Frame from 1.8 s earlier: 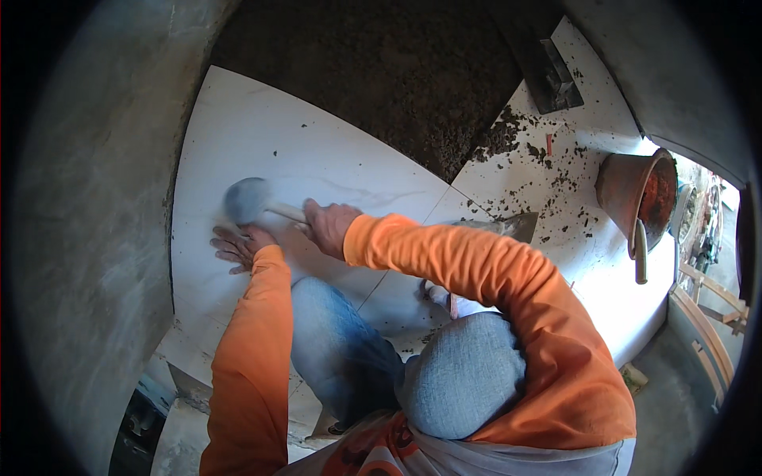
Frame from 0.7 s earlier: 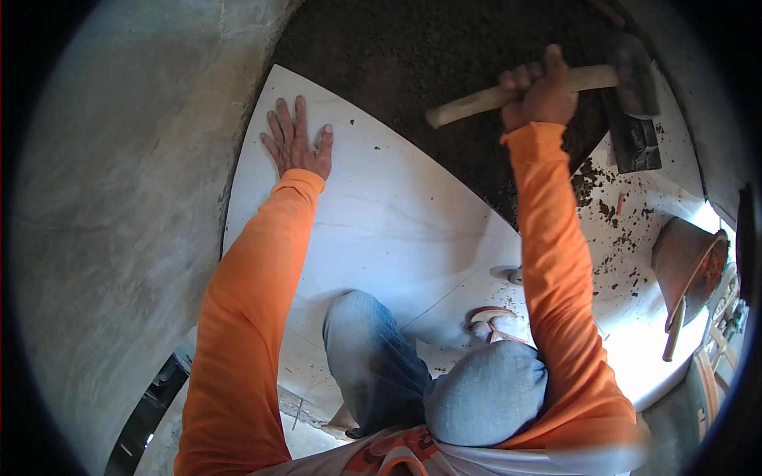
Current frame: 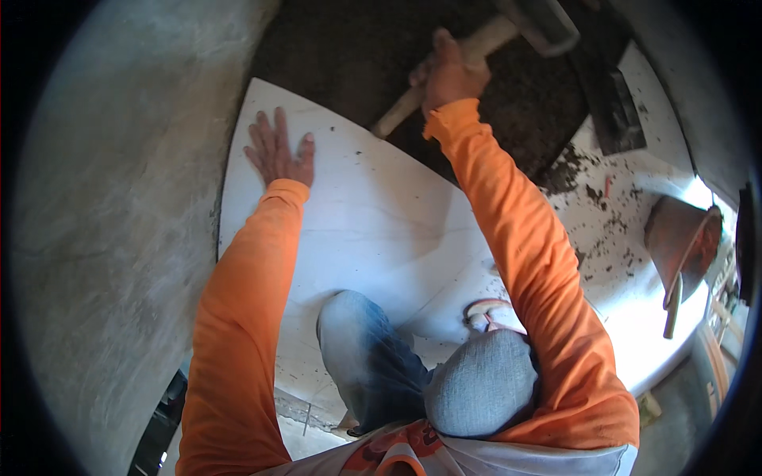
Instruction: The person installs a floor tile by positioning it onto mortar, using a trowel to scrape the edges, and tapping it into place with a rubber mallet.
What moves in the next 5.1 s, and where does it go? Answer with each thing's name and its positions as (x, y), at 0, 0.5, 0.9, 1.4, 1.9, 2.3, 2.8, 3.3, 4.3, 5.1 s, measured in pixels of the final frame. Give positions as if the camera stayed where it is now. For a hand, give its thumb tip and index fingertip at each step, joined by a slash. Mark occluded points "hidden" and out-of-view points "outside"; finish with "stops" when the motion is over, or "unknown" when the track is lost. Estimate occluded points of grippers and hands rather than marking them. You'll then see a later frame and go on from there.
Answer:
rubber mallet with wooden handle: (487, 42) (637, 264) (648, 268) (468, 224) (367, 209) (349, 191) (364, 183) (404, 131) (420, 100) (361, 157)
left hand: (305, 138)/(275, 112) (334, 174)/(303, 155) (488, 264)/(486, 231) (456, 240)/(431, 207) (345, 225)/(312, 236) (352, 224)/(311, 230) (267, 241)/(242, 249) (300, 313)/(283, 326) (391, 338)/(374, 331) (499, 268)/(502, 234)
right hand: (448, 32)/(449, 46) (624, 265)/(621, 278) (601, 299)/(591, 303) (495, 267)/(504, 255) (436, 246)/(455, 228) (409, 218)/(430, 200) (398, 216)/(410, 199) (419, 171)/(444, 172) (460, 149)/(481, 147) (420, 176)/(442, 153)

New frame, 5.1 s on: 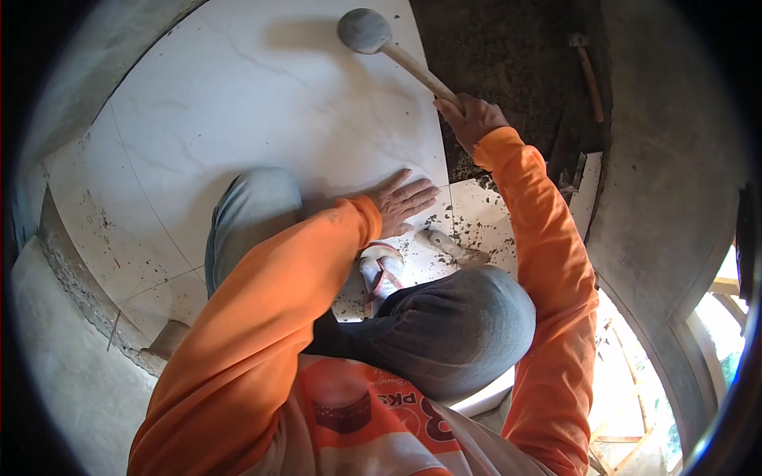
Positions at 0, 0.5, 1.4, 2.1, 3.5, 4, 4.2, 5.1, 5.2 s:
rubber mallet with wooden handle: (399, 56) (371, 56) (348, 36) (322, 49) (348, 72) (344, 63) (352, 69) (372, 46) (354, 29)
left hand: (411, 227)/(435, 199) (392, 213)/(431, 198) (235, 32)/(200, 26) (242, 27)/(208, 21) unknown
right hand: (438, 103)/(453, 106) (406, 100)/(428, 102) (354, 64)/(374, 83) (351, 75)/(369, 92) (357, 112)/(376, 131) (369, 104)/(385, 121) (368, 108)/(383, 123) (362, 86)/(374, 100) (356, 83)/(370, 96)

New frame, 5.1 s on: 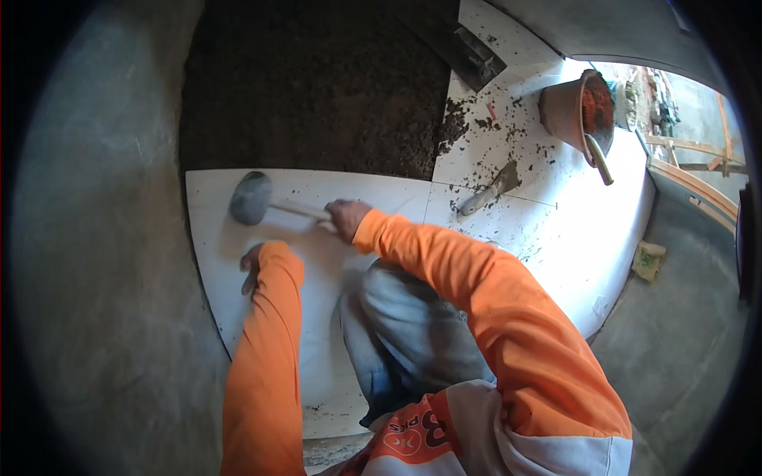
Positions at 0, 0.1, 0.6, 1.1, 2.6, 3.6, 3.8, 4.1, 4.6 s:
rubber mallet with wooden handle: (280, 206) (262, 223) (344, 241) (346, 244) (352, 273) (351, 263) (351, 257) (361, 257) (362, 259)
left hand: (265, 298)/(253, 297) (272, 275)/(266, 272) (275, 279)/(275, 273) (248, 285)/(256, 278) (268, 286)/(261, 283) (271, 286)/(263, 281) (265, 287)/(256, 281) (271, 283)/(262, 279) (267, 298)/(244, 278)
right hand: (314, 228)/(327, 215) (311, 238)/(324, 224) (361, 249)/(369, 242) (379, 255)/(386, 250) (382, 269)/(382, 259) (381, 269)/(379, 258) (384, 265)/(386, 255) (394, 258)/(393, 248) (408, 232)/(411, 195)

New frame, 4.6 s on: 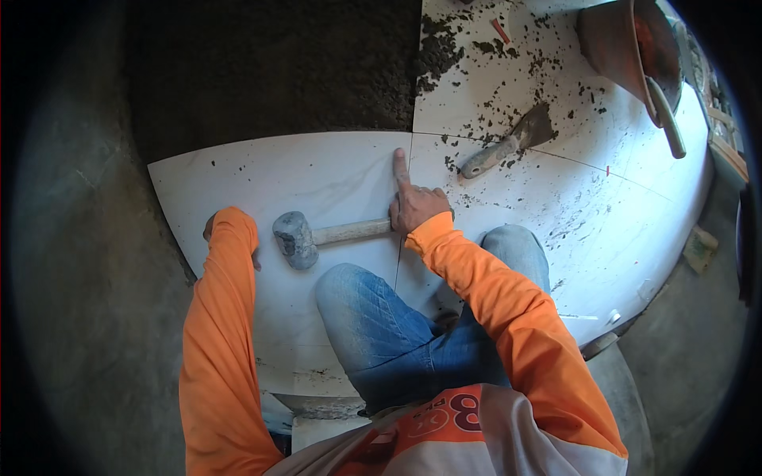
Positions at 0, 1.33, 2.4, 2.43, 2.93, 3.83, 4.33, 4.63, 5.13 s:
rubber mallet with wooden handle: (331, 234) (331, 234) (331, 234) (331, 234) (331, 234) (310, 248) (323, 248) (299, 236) (312, 253)
small scraper trowel with wooden handle: (510, 144) (303, 134) (386, 78) (378, 66) (457, 27) (468, 35) stops
left hand: (252, 271)/(236, 247) (245, 269)/(243, 272) (253, 256)/(239, 247) (253, 256)/(238, 248) (223, 229)/(210, 249) (209, 188)/(178, 198) (215, 213)/(184, 200) (212, 223)/(184, 206) unknown
right hand: (404, 200)/(407, 151) (350, 149)/(333, 127) (448, 76)/(439, 69) (446, 66)/(437, 59) (467, 90)/(479, 66) (366, 232)/(372, 221) (366, 231)/(368, 218) (358, 231)/(365, 222) (353, 232)/(360, 223)

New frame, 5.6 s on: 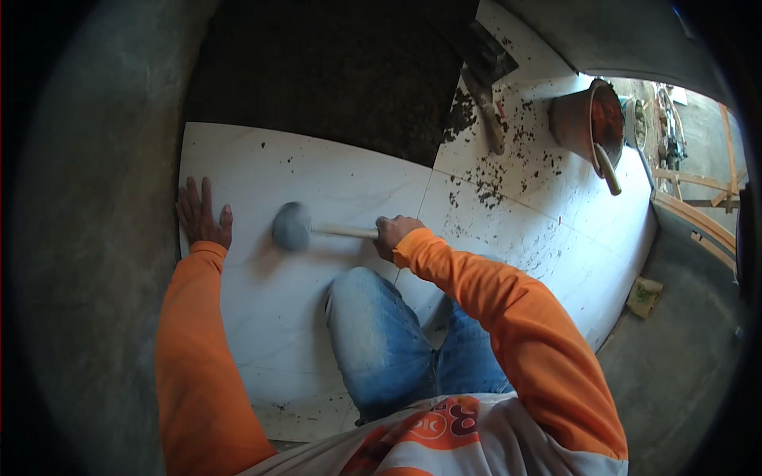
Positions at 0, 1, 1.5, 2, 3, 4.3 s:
rubber mallet with wooden handle: (324, 230) (347, 251) (341, 238) (347, 237) (337, 240) (326, 272)
right hand: (371, 242)/(375, 232) (380, 248)/(385, 239) (383, 244)/(392, 239) (386, 243)/(393, 237) (376, 248)/(381, 238) (365, 262)/(367, 253)

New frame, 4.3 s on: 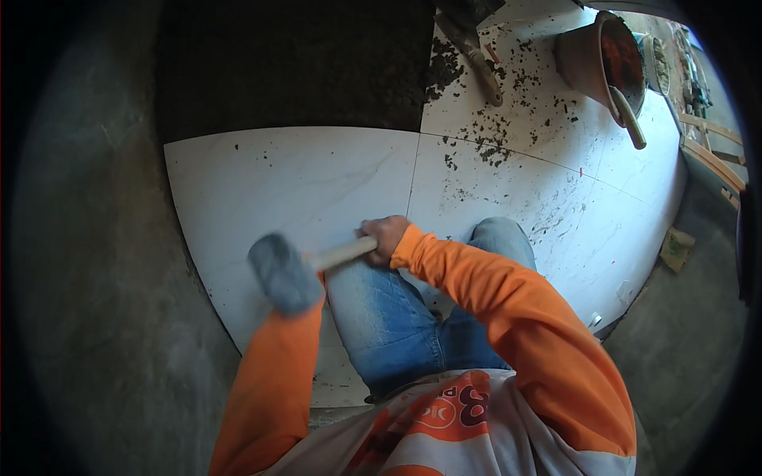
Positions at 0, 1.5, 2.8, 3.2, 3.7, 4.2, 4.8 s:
rubber mallet with wooden handle: (323, 261) (320, 253) (300, 245) (306, 256) (316, 251) (294, 270) (294, 270)
small scraper trowel with wooden handle: (475, 58) (475, 58) (475, 58) (475, 58) (475, 58) (475, 58) (322, 93)
right hand: (363, 244)/(366, 233) (374, 239)/(375, 212) (385, 238)/(396, 224) (369, 224)/(380, 217) (365, 217)/(379, 212) (427, 156)/(437, 132) (322, 114)/(331, 106)

